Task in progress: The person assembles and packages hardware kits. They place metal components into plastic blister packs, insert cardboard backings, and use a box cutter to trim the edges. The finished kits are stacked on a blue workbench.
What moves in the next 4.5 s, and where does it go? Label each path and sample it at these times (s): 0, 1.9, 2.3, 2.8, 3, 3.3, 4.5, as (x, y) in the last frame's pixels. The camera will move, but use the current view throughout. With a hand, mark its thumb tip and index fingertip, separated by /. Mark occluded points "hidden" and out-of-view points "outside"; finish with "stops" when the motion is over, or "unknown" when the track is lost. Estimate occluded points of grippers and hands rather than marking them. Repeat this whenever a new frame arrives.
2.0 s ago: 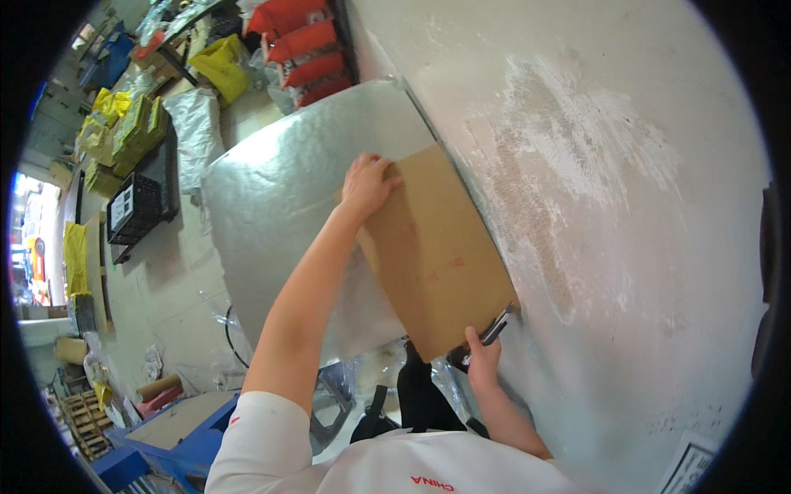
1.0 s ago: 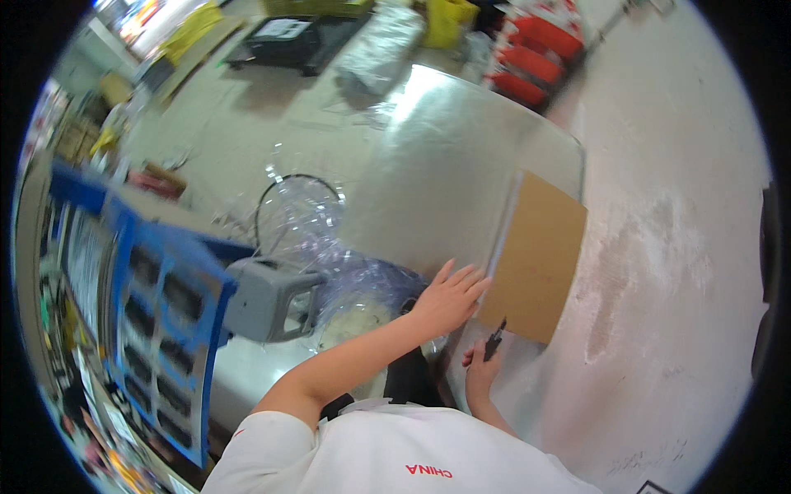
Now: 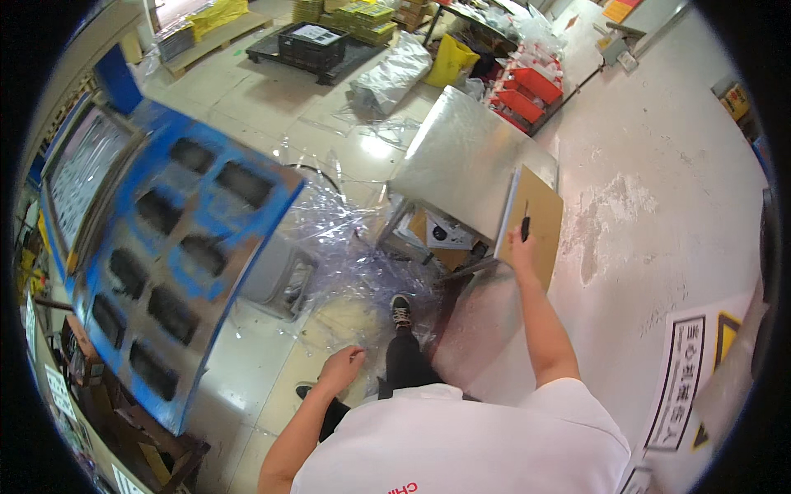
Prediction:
black box cutter: (525, 226) (466, 241) (530, 275) (537, 268) (547, 262) (548, 237) (549, 248)
hardware kit with brown cardboard back: (535, 222) (535, 222) (535, 222) (535, 208) (541, 205) (549, 184) (570, 174)
left hand: (365, 355)/(363, 351) (378, 332)/(379, 332) (450, 249)/(447, 250) (504, 204)/(499, 205) (507, 199)/(504, 203) (502, 185)/(503, 198) (527, 191)/(536, 212)
right hand: (513, 224)/(511, 233) (465, 239)/(469, 237) (527, 270)/(523, 278) (530, 260)/(526, 266) (538, 251)/(536, 257) (544, 226)/(548, 229) (544, 245)/(556, 238)

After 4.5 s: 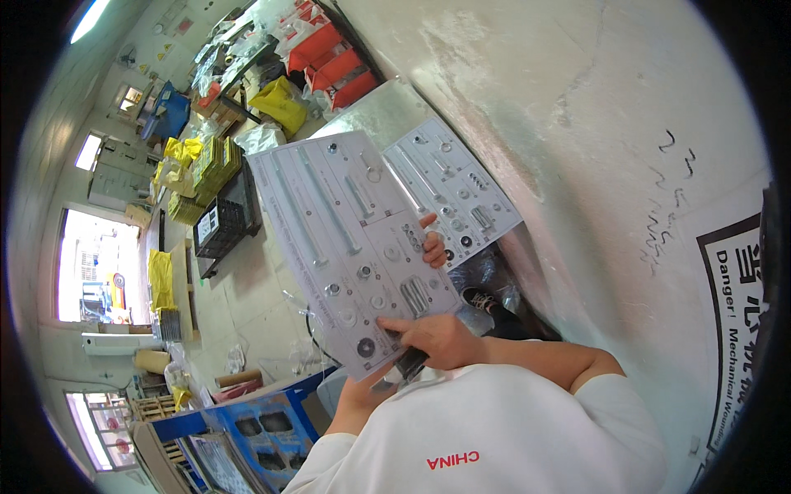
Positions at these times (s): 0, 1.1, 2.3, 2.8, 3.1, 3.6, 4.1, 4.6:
black box cutter: (412, 362) (508, 230) (514, 234) (514, 235) (505, 232) (389, 343) outside outside
hardware kit with brown cardboard back: (352, 247) (439, 187) (444, 184) (442, 180) (439, 181) (438, 218) stops
left hand: (385, 239)/(419, 233) (418, 211)/(401, 214) (408, 203)/(405, 194) (448, 188)/(438, 167) (450, 189)/(441, 168) (384, 412)/(383, 406) outside outside
right hand: (413, 348)/(411, 341) (487, 236)/(498, 240) (493, 239)/(503, 242) (499, 235)/(505, 242) (487, 231)/(495, 237) (385, 357)/(393, 355) outside outside

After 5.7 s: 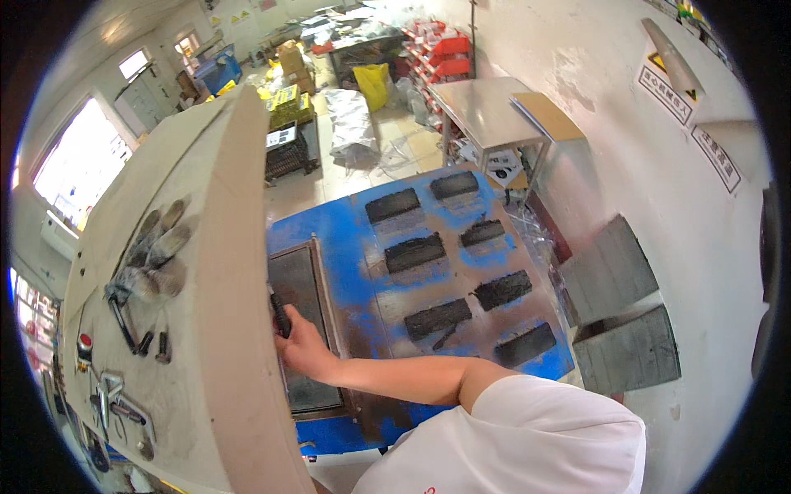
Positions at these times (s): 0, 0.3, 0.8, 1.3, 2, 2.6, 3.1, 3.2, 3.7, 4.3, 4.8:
black box cutter: (279, 315) (340, 361) (465, 313) (565, 243) (365, 213) (368, 207) (334, 342) (333, 342) (384, 361) (400, 288) (425, 341)
film-sealed double sheet of hardware kits: (290, 337) (296, 338) (363, 349) (448, 299) (435, 319) (443, 313) (422, 376) stops
hinged clamp frame with red-knob lever: (297, 331) (270, 312) (278, 342) (309, 368) (309, 368) (309, 368) (333, 361) (332, 350) hidden hidden (337, 375)
left hand: (265, 426)/(272, 419) (257, 428)/(265, 421) (320, 430)/(326, 424) (468, 376)/(488, 379) (383, 410)/(394, 412) (396, 413)/(404, 412) (330, 465)/(346, 460) (323, 455)/(332, 454) (314, 446)/(318, 450) (319, 444)/(324, 440) (300, 434)/(299, 437)
right hand: (272, 333)/(278, 319) (328, 378)/(334, 370) (446, 338)/(453, 328) (554, 264)/(559, 260) (368, 225)/(375, 212) (371, 212)/(378, 206) (343, 334)/(335, 320) (347, 333)/(338, 319) (393, 336)/(380, 337) (385, 283)/(379, 273) (441, 333)/(423, 320)

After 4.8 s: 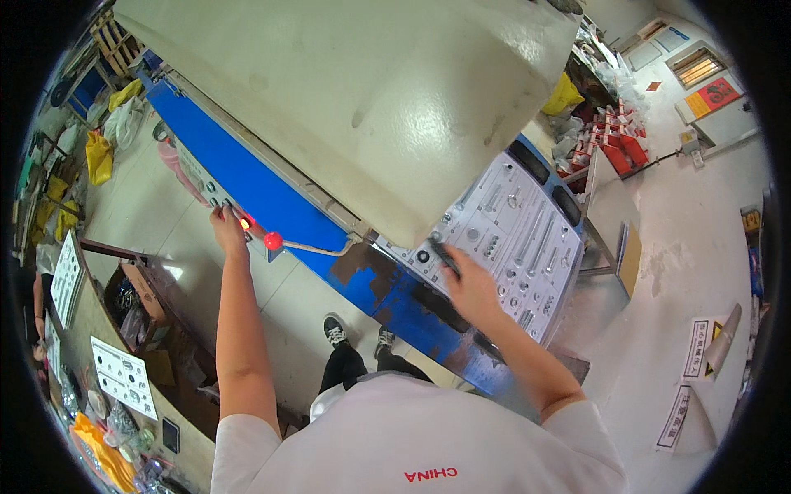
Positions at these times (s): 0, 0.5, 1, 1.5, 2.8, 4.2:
black box cutter: (444, 256) (522, 253) stops
white card with bolts and washers: (231, 493) (231, 493) (231, 493) outside (211, 215) (275, 124)
left hand: (230, 201)/(224, 203) (344, 315)/(329, 309) outside outside (159, 282)/(164, 285) (199, 156)/(209, 163)
right hand: (455, 267)/(454, 242) (467, 285)/(459, 281) outside outside (274, 125)/(275, 130) (378, 58)/(382, 60)

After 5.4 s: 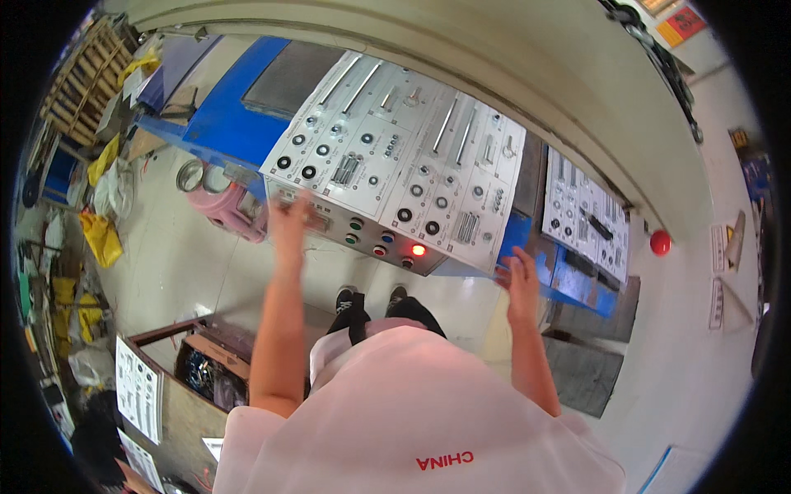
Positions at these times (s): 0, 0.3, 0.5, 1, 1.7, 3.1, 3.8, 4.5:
black box cutter: (598, 227) (598, 227) (598, 227) (598, 227) (598, 227) (598, 227) (598, 227) (585, 289)
film-sealed double sheet of hardware kits: (585, 216) (585, 216) (585, 216) (585, 216) (585, 216) (558, 233) (613, 259) (609, 269)
white card with bolts and washers: (460, 179) (463, 175) (462, 185) (451, 203) (445, 215) (495, 181) stops
white card with bolts and washers: (346, 130) (354, 128) (350, 130) (346, 147) (333, 165) (426, 140) stops
left hand: (314, 191)/(305, 191) (284, 178)/(267, 157) (282, 177)/(266, 156) (288, 180)/(272, 158) (373, 254)/(383, 230) (506, 273)/(501, 264) (557, 349)/(556, 353) (596, 355)/(593, 350)
right hand: (513, 256)/(514, 245) (492, 269)/(498, 256) (488, 270)/(496, 257) (481, 270)/(493, 257) (481, 265)/(493, 253) (613, 352)/(612, 345) (641, 259)/(638, 247) (619, 286)/(614, 281)

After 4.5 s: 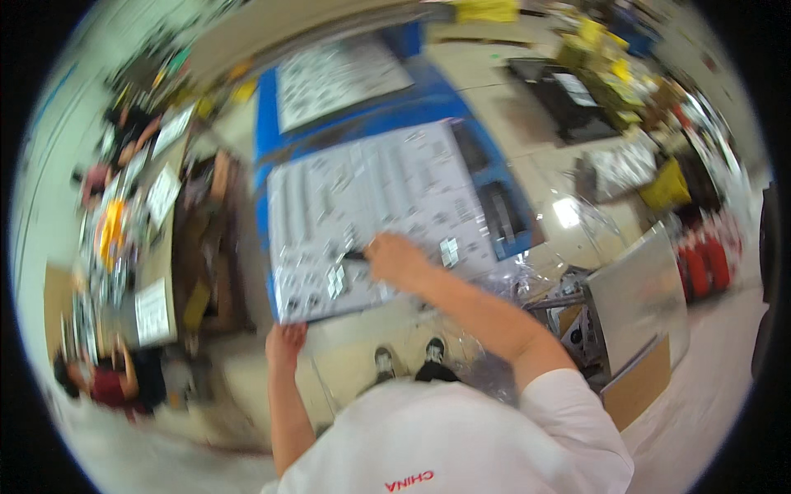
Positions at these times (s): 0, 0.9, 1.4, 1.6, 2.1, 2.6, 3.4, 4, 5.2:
black box cutter: (356, 256) (405, 294) (480, 280) (423, 273) (291, 186) (360, 154) (454, 131) (485, 194) (356, 157)
film-sealed double sheet of hardware kits: (371, 222) (335, 244) (357, 231) (360, 237) (365, 232) (367, 235) (380, 239) stops
left hand: (280, 319)/(290, 320) (282, 352)/(293, 352) (285, 321)/(287, 322) (289, 336)/(291, 340) (258, 182)/(262, 190) (252, 176)/(255, 181) (399, 110)/(392, 105) (440, 97)/(437, 92) (329, 200)/(317, 185)
right hand: (373, 269)/(371, 253) (402, 310)/(401, 301) (491, 286)/(481, 274) (414, 282)/(407, 269) (275, 190)/(278, 182) (338, 160)/(341, 151) (447, 126)/(447, 117) (490, 194)/(484, 182) (343, 160)/(342, 146)

